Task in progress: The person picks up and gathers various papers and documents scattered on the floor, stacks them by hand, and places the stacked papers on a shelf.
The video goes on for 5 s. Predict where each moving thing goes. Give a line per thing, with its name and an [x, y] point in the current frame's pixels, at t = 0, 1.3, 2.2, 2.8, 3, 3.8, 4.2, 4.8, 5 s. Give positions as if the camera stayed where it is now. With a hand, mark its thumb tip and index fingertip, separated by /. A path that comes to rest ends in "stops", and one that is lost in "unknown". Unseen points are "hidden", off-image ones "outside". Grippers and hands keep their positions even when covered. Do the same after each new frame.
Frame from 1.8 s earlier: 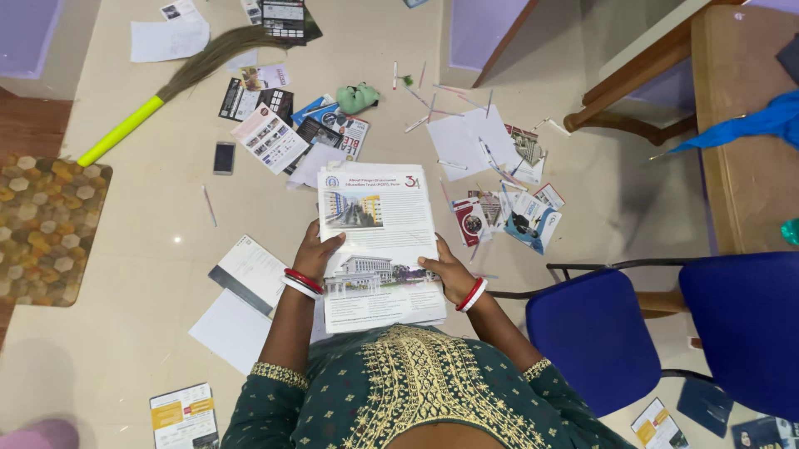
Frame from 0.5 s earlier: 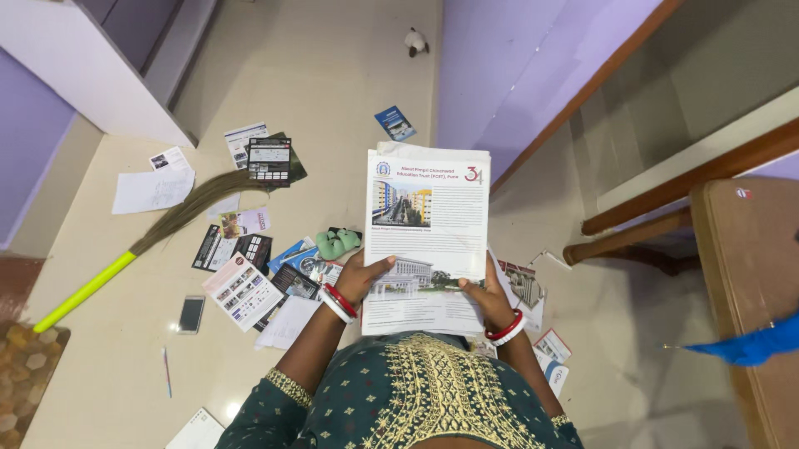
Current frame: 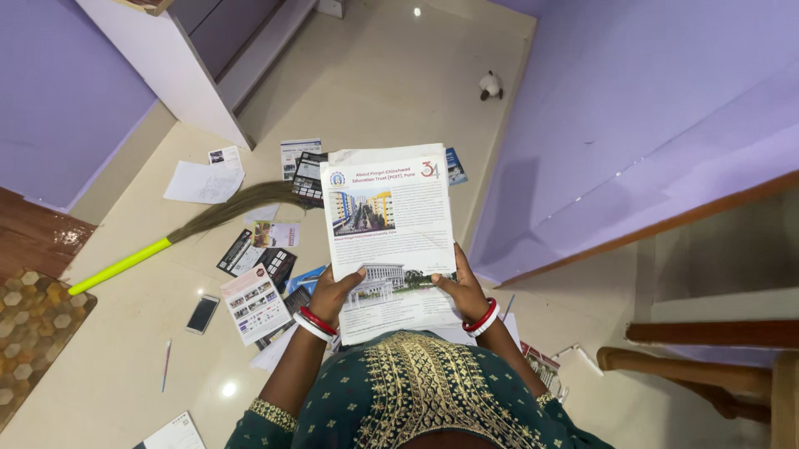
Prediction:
stack of white printed papers: [392, 242] outside outside outside outside outside outside outside outside
left hand: [362, 272]/[363, 257] [345, 26]/[351, 33] outside outside outside outside outside outside outside
right hand: [432, 278]/[443, 238] [408, 19]/[417, 2] outside outside outside outside outside outside outside

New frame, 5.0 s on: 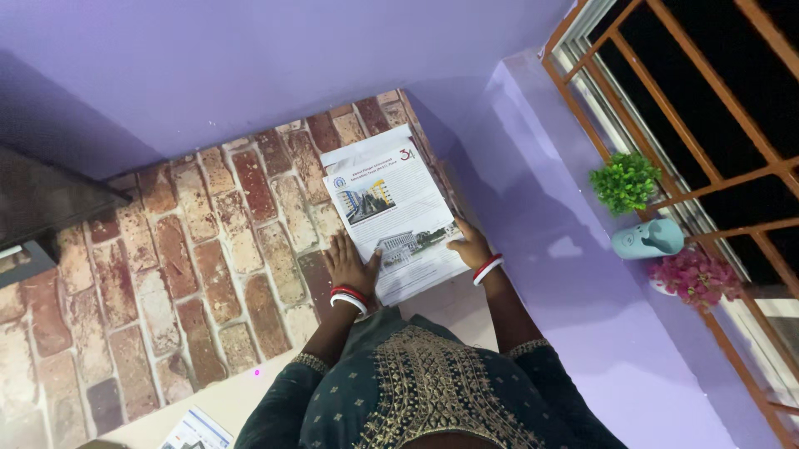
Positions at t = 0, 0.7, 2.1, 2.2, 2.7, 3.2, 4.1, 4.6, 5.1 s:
stack of white printed papers: [393, 217] [395, 214] [383, 234] [385, 241] hidden hidden hidden hidden hidden
left hand: [379, 249]/[341, 230] [374, 247]/[340, 231] [254, 387]/[255, 371] [217, 426]/[218, 409] outside outside outside outside outside
right hand: [447, 243]/[452, 214] [447, 244]/[451, 210] [363, 266]/[367, 242] [308, 304]/[309, 285] outside outside outside outside outside

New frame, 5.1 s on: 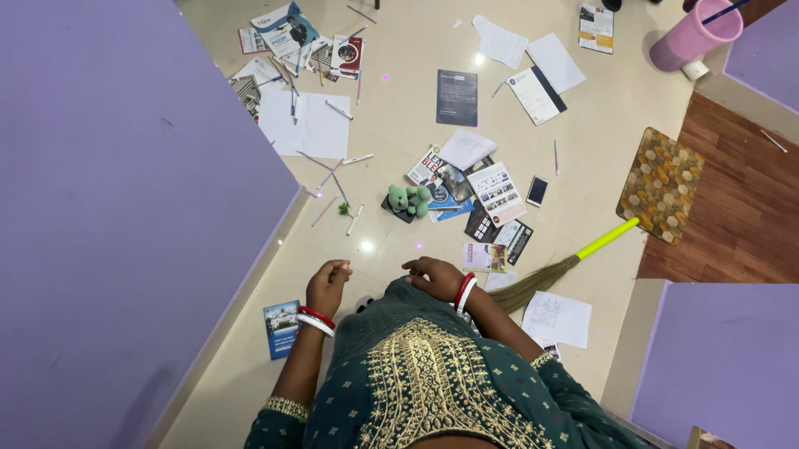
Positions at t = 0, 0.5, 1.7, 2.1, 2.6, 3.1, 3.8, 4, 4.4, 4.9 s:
dark blue Welcome Note booklet: [457, 97] [457, 97] [457, 97] [457, 97] [457, 97] [457, 97] [457, 97] [457, 97] [457, 97] [440, 104]
left hand: [347, 267]/[349, 264] [369, 207]/[370, 207] outside outside outside outside outside outside [459, 49]/[456, 52] [459, 59]/[456, 64]
right hand: [407, 281]/[403, 268] [426, 202]/[421, 194] [474, 21]/[470, 25] outside outside outside [511, 31]/[507, 35] [485, 60]/[481, 64] [466, 95]/[466, 100] [447, 117]/[465, 123]

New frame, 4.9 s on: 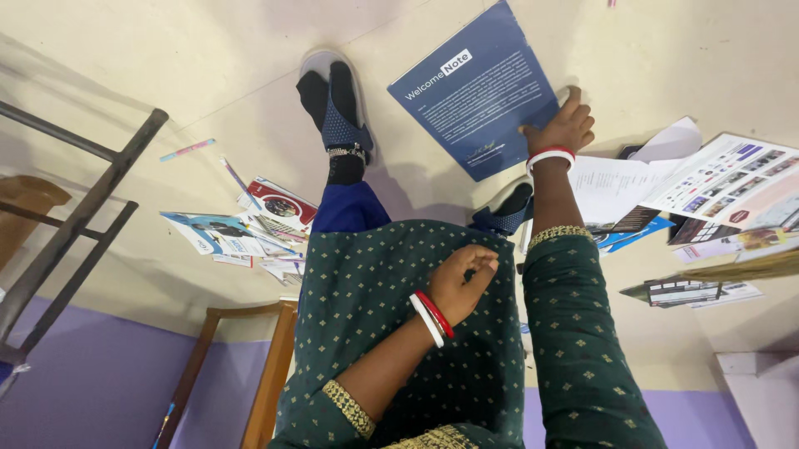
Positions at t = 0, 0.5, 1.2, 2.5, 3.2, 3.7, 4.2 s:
dark blue Welcome Note booklet: [476, 91] [444, 118] [473, 299] hidden outside outside outside
left hand: [494, 264]/[494, 256] [475, 243]/[476, 215] [400, 332]/[364, 300] outside outside outside outside
right hand: [523, 133]/[574, 91] [492, 169]/[496, 152] [535, 359]/[531, 338] unknown

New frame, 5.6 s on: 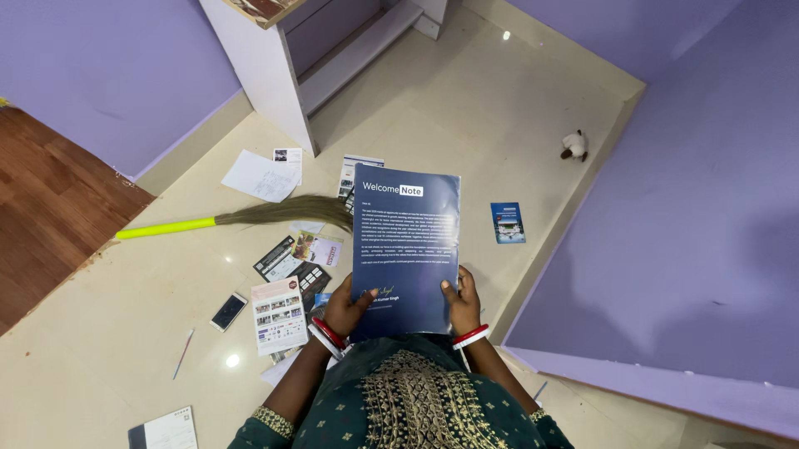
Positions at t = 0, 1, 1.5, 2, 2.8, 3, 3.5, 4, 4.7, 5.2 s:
dark blue Welcome Note booklet: [403, 252] outside outside outside outside outside outside outside outside outside
left hand: [374, 292]/[370, 270] [486, 42]/[495, 51] outside outside outside outside outside outside outside outside
right hand: [443, 282]/[450, 264] [583, 36]/[590, 18] outside outside outside outside outside outside outside outside

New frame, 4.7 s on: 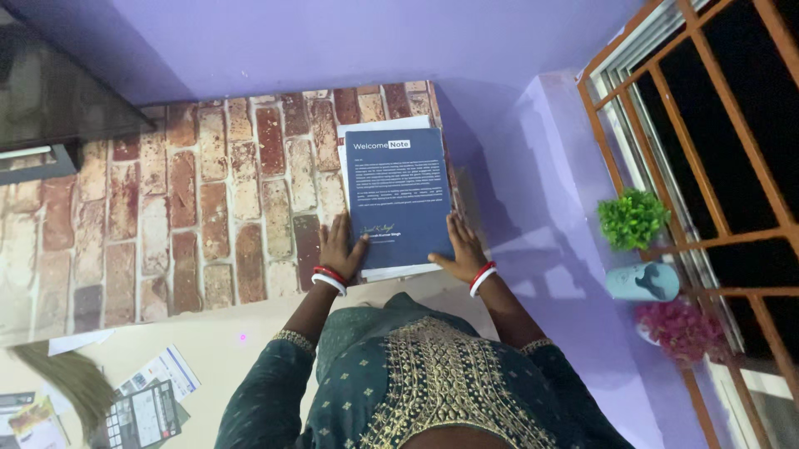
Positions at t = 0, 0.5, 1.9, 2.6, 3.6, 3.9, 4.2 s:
dark blue Welcome Note booklet: [399, 198] [422, 223] [306, 383] hidden hidden hidden hidden
left hand: [366, 238]/[342, 211] [386, 267]/[344, 243] outside outside outside outside outside
right hand: [431, 257]/[450, 213] [438, 261]/[446, 215] outside outside outside outside outside

